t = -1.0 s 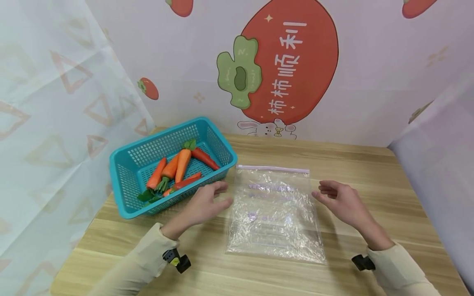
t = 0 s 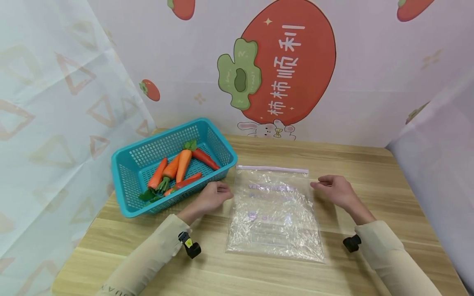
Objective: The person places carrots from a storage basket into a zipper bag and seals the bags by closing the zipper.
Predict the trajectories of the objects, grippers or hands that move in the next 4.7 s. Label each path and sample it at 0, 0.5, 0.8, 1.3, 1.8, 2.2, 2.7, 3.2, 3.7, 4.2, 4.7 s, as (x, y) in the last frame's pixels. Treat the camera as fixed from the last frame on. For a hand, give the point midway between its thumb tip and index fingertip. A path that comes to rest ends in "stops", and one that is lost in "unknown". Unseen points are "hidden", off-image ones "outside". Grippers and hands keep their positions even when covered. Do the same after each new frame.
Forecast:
clear zipper bag: (275, 214) (275, 214) (275, 214) (275, 216) (280, 221) (282, 222) (283, 214) (283, 202) (285, 184) (288, 166) (290, 162)
left hand: (230, 191) (232, 189) (233, 188) (237, 188) (242, 190) (242, 190) (241, 184) (240, 174) (239, 160) (241, 145) (240, 139)
right hand: (316, 182) (314, 176) (312, 176) (308, 178) (315, 180) (321, 179) (329, 174) (334, 164) (340, 153) (348, 144) (347, 150)

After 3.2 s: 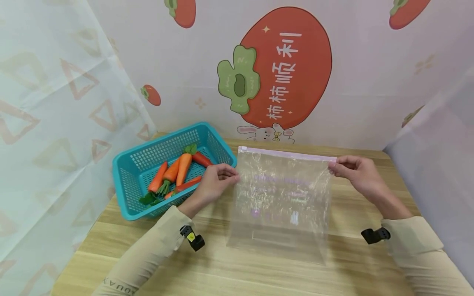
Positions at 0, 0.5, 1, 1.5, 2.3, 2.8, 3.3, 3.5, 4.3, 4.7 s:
clear zipper bag: (282, 204) (283, 186) (287, 168) (288, 164) (279, 207) (277, 228) (282, 226) (287, 222) (313, 171) (299, 174)
left hand: (239, 176) (239, 163) (240, 148) (240, 142) (276, 161) (272, 178) (285, 177) (292, 173) (294, 156) (267, 162)
right hand: (332, 166) (337, 155) (345, 146) (343, 152) (302, 186) (290, 188) (294, 177) (305, 173) (326, 148) (316, 150)

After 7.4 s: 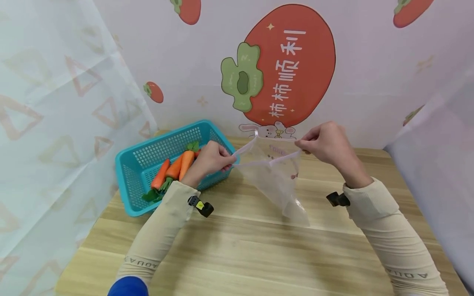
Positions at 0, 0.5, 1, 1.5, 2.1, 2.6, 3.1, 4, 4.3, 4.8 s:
clear zipper bag: (276, 176) (276, 171) (285, 173) (289, 175) stops
red chili pepper: (191, 181) (191, 181) (191, 181) (191, 181) (191, 181) (191, 181) (193, 180) (193, 168) (193, 164) (197, 156)
left hand: (234, 163) (230, 157) (205, 158) (191, 174) (182, 185) (184, 186) (184, 182) (180, 166) (176, 163) (179, 154)
right hand: (299, 146) (290, 145) (292, 145) (293, 148) stops

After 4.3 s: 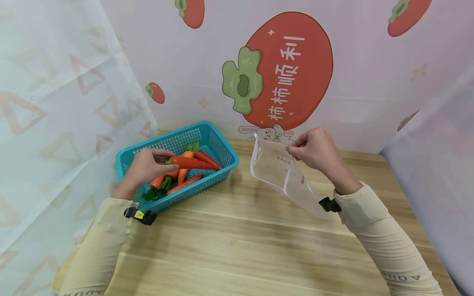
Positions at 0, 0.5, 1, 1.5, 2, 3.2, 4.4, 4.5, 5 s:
red chili pepper: (193, 164) (197, 155) (203, 146) (214, 142) (235, 144) (260, 164) (291, 191) stops
left hand: (176, 162) (180, 153) (183, 144) (193, 141) (216, 142) (247, 158) (250, 158) (244, 157) (215, 160)
right hand: (290, 151) (293, 151) (291, 150) (290, 151) (293, 150) (290, 149) (293, 143) stops

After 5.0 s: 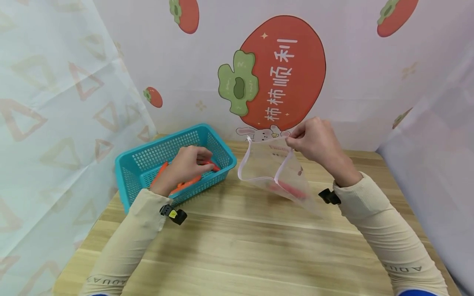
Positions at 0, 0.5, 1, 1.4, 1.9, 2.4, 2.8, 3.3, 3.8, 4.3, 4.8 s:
orange carrot with green leaves: (184, 185) (184, 185) (184, 185) (184, 185) (181, 189) (175, 192) (180, 189) (183, 180) (188, 171) (205, 166) (220, 167)
left hand: (213, 161) (194, 174) (178, 187) (170, 195) (170, 197) (170, 197) (172, 194) (173, 187) (177, 179) (192, 174) (208, 175)

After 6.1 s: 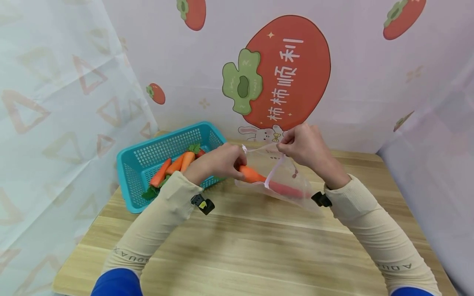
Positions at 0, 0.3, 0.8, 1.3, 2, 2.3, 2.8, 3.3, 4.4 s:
orange carrot with green leaves: (256, 177) (263, 178) (272, 182) (279, 195) stops
left hand: (244, 176) (253, 177) (263, 179) (256, 175) (207, 167) (192, 169) (173, 175) (168, 178) (167, 175)

